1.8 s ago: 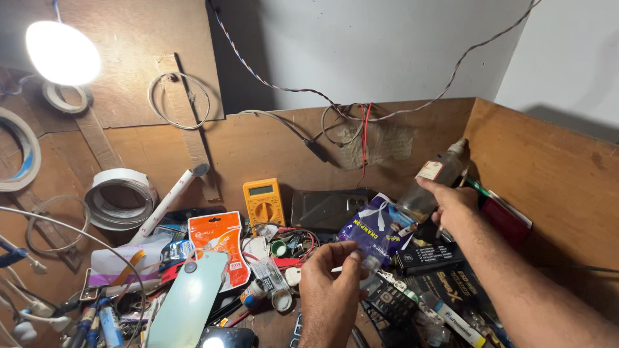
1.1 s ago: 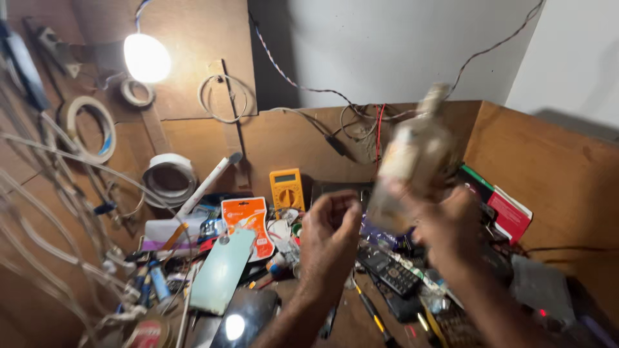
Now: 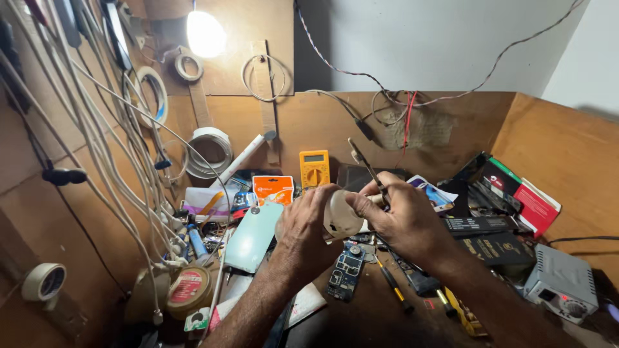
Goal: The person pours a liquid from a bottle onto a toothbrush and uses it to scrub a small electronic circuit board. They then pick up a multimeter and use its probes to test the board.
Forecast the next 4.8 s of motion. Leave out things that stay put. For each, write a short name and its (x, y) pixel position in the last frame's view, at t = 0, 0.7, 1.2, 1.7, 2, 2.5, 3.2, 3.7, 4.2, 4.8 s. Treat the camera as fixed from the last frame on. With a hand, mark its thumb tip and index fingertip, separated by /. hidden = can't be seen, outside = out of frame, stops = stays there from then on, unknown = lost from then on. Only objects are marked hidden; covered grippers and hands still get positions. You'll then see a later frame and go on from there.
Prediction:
translucent plastic bottle: (329, 215) (332, 215) (321, 209) (323, 209) (326, 210) (323, 216) (320, 212) (320, 205) (323, 201) (324, 192)
brownish nozzle bottle cap: (372, 201) (375, 209) (378, 201) (385, 204) (386, 204) (379, 212) (409, 270) (405, 284) stops
worn purple-handled toothbrush: (370, 174) (360, 193) (393, 173) (396, 175) (395, 177) (393, 179) (418, 239) (440, 240) (412, 230) (447, 217)
left hand: (343, 239)/(338, 189) (354, 233)/(348, 195) (334, 236)/(339, 188) (331, 236)/(342, 189) (329, 238)/(340, 191) (331, 237)/(343, 195) (333, 234)/(332, 191) (331, 225)/(338, 182) (342, 221)/(342, 179) (329, 211)/(327, 166)
right hand: (350, 199)/(363, 202) (351, 216)/(363, 205) (359, 210)/(370, 193) (357, 214)/(363, 194) (359, 214)/(361, 194) (365, 210)/(374, 211) (403, 273)/(417, 270) (427, 244)/(431, 235) (415, 242)/(415, 228) (451, 238)/(456, 229)

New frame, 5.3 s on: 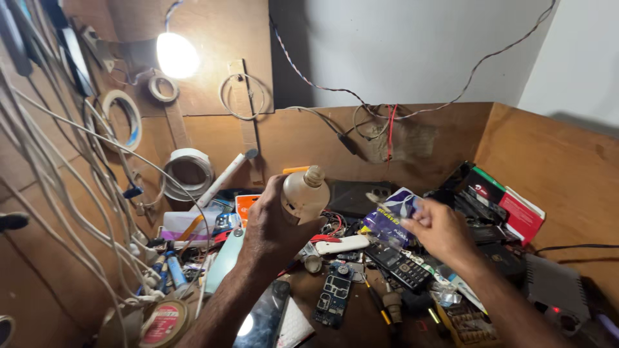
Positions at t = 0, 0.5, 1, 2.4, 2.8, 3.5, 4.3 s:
translucent plastic bottle: (302, 201) (316, 208) (324, 206) (316, 214) (315, 211) (306, 205) (302, 204)
worn purple-handled toothbrush: (399, 213) (392, 247) stops
green and white toothbrush: (426, 267) (430, 265) (420, 256) (387, 206) (377, 219) (375, 224) (375, 219)
left hand: (324, 223)/(299, 183) (339, 230)/(317, 186) (343, 227)/(323, 185) (332, 240)/(323, 189) (324, 237)/(331, 189) (311, 220)/(330, 185) (303, 220)/(325, 184)
right hand: (408, 222)/(417, 215) (435, 269)/(437, 266) (439, 274)/(451, 265) (416, 216)/(409, 201) (403, 232)/(389, 215) (408, 238)/(389, 224) (401, 228)/(393, 218)

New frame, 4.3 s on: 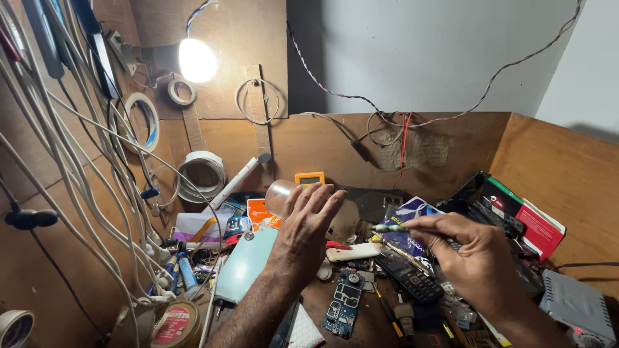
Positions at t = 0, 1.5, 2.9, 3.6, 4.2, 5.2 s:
translucent plastic bottle: (317, 210) (326, 203) (281, 202) (329, 203) (323, 205) (301, 205)
brownish nozzle bottle cap: (405, 316) (405, 316) (405, 316) (405, 316) (405, 316) (391, 306)
green and white toothbrush: (391, 227) (438, 212) (343, 239) (366, 153) (346, 163) (396, 273)
small clear plastic cap: (324, 273) (324, 273) (325, 266) (349, 175) (332, 176) hidden
left hand: (318, 226)/(340, 191) (349, 230)/(329, 183) (310, 216)/(280, 185) (347, 229)/(329, 187) (342, 229)/(320, 186) (326, 221)/(301, 189)
right hand: (417, 237)/(408, 227) (454, 223)/(443, 224) (326, 263)/(339, 258) (351, 191)/(349, 171) (338, 190)/(342, 179) (381, 306)/(399, 288)

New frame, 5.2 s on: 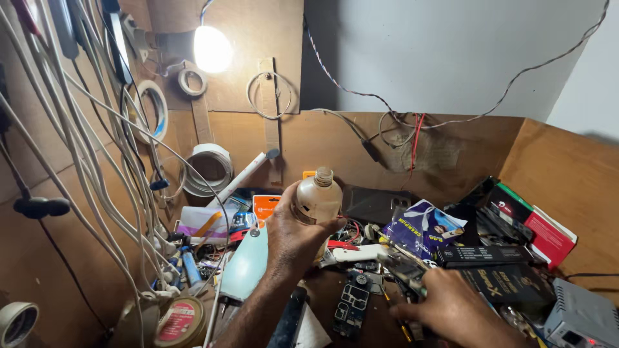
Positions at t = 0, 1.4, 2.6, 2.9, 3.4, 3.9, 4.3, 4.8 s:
translucent plastic bottle: (317, 205) (350, 211) (343, 215) (345, 217) (347, 215) (363, 213) (479, 175) (501, 200)
brownish nozzle bottle cap: (406, 314) (383, 201) (376, 203) (381, 206) (381, 205) (392, 199) (525, 134) (527, 157)
green and white toothbrush: (411, 280) (384, 189) (385, 189) (386, 193) (385, 197) (391, 189) (526, 119) (527, 146)
left hand: (343, 222)/(318, 188) (362, 235)/(351, 188) (356, 234)/(348, 192) (358, 236)/(350, 194) (361, 238)/(352, 193) (372, 232)/(363, 186) (399, 221)/(369, 164) (404, 220)/(386, 183)
right hand: (395, 313)/(413, 296) (363, 207)/(375, 172) (371, 206)/(383, 206) (366, 209)/(374, 189) (373, 212)/(389, 210) (380, 201)/(390, 197) (506, 146)/(529, 140) (514, 162)/(534, 166)

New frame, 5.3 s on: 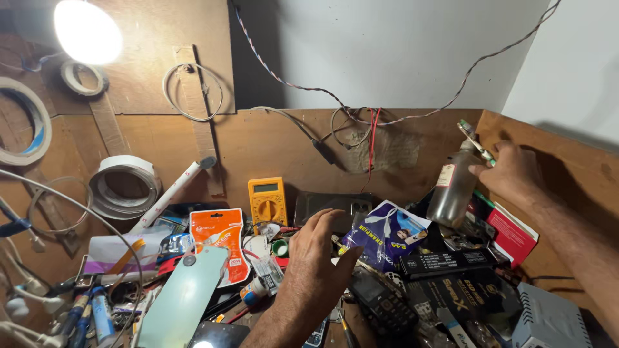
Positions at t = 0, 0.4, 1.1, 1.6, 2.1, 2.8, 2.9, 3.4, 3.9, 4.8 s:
green and white toothbrush: (482, 150) (483, 153) (410, 290) outside outside outside outside outside (581, 283) (338, 346)
left hand: (359, 254)/(341, 214) (371, 270)/(356, 230) (350, 339)/(349, 324) outside outside outside outside outside outside outside
right hand: (471, 172)/(497, 152) (462, 175)/(481, 173) (391, 304)/(396, 307) outside (588, 329)/(610, 337) (600, 329)/outside (603, 328)/outside (600, 327)/outside (574, 300)/(589, 337) outside/(351, 339)

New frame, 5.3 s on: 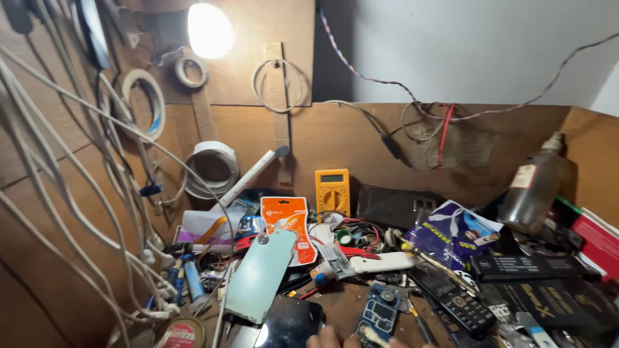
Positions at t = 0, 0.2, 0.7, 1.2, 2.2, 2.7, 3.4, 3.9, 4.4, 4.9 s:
green and white toothbrush: (379, 340) (372, 342) (392, 330) (385, 333) (391, 316) (394, 312) (396, 308) (423, 304) (425, 305) (425, 299)
small blue circuit board: (379, 313) (378, 315) (377, 316) (380, 315) (374, 318) (377, 320) (373, 322) (373, 320) (391, 302) (379, 297)
left hand: (352, 343)/(344, 345) (351, 338)/(348, 335) (355, 340)/(348, 338) (379, 347)/(349, 335) (374, 342)/(323, 274) (377, 336)/(330, 273) (374, 335)/(331, 278) (373, 338)/(331, 281) (387, 316)/(356, 287) (370, 296)/(360, 279)
right hand: (398, 345)/(394, 329) (404, 347)/(397, 330) outside/(394, 333) outside/(386, 325) (405, 332)/(389, 305) (401, 324)/(390, 299) (400, 332)/(386, 304) (427, 316)/(426, 292) (427, 316)/(434, 303) (429, 317)/(437, 302)

